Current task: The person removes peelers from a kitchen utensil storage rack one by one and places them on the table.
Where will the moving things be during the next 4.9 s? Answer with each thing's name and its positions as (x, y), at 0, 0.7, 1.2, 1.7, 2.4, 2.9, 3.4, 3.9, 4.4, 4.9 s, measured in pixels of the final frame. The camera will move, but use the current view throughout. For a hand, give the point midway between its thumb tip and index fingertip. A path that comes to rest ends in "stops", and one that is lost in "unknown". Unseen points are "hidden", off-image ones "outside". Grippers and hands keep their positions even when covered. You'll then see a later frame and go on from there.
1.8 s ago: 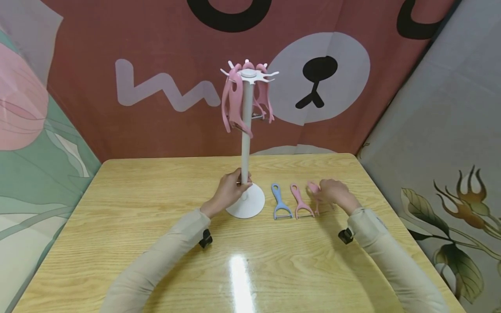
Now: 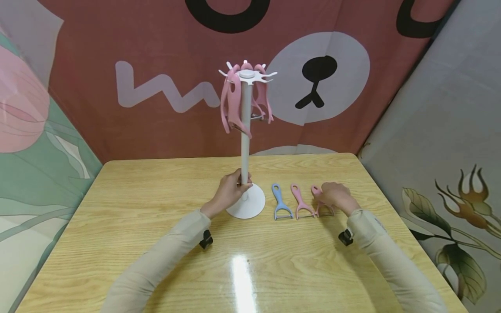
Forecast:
right hand: (321, 194) (319, 191) (310, 188) (304, 185) (297, 184) (293, 178) (287, 171) (283, 160) (283, 150) (282, 142)

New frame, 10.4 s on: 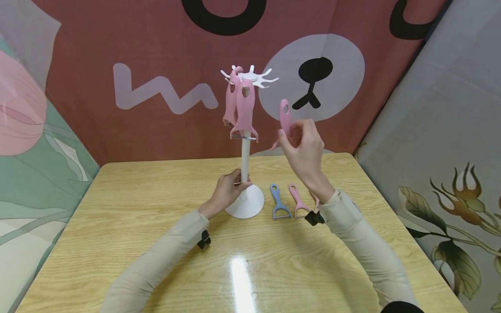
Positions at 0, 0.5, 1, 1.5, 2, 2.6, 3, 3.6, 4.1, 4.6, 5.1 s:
pink peeler: (285, 124) (284, 132) (286, 139) (290, 149) (293, 158) (302, 166) (310, 174) (324, 183) (333, 192) (334, 196) (335, 197)
right hand: (287, 130) (287, 136) (290, 142) (293, 150) (296, 159) (306, 169) (314, 176) (326, 182) (332, 191) (336, 200) (338, 200)

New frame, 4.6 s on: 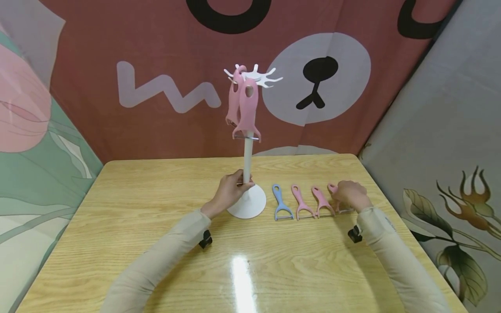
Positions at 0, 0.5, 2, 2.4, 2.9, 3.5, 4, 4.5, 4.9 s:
left hand: (255, 182) (254, 182) (254, 180) (254, 179) (255, 181) (256, 181) (254, 178) (245, 175) (237, 168)
right hand: (340, 202) (341, 202) (322, 187) (320, 188) (317, 187) (298, 180) (278, 172) (265, 167) (253, 164)

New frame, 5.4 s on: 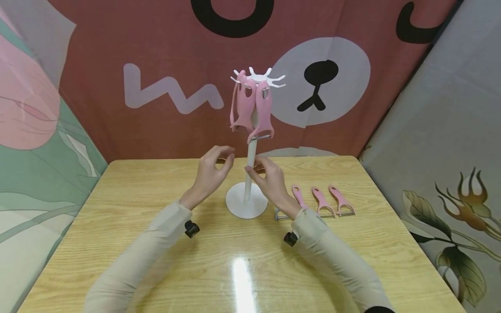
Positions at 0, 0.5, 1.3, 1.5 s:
left hand: (236, 154) (231, 140) (224, 126) (224, 121)

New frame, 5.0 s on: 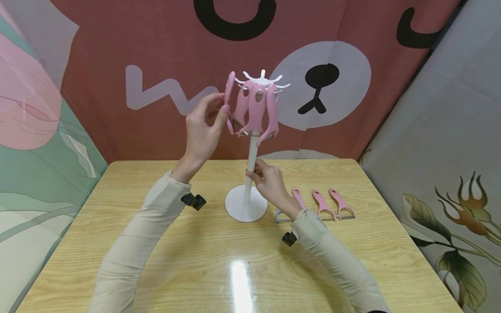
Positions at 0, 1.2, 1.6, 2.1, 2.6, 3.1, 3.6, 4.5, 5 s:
pink peeler: (227, 102) (215, 110) (199, 131) (197, 158) (200, 181) (203, 190) (204, 199) (209, 204) (209, 206)
left hand: (229, 102) (215, 112) (202, 129) (198, 156) (201, 180) (203, 189) (206, 197) (211, 203) (211, 204)

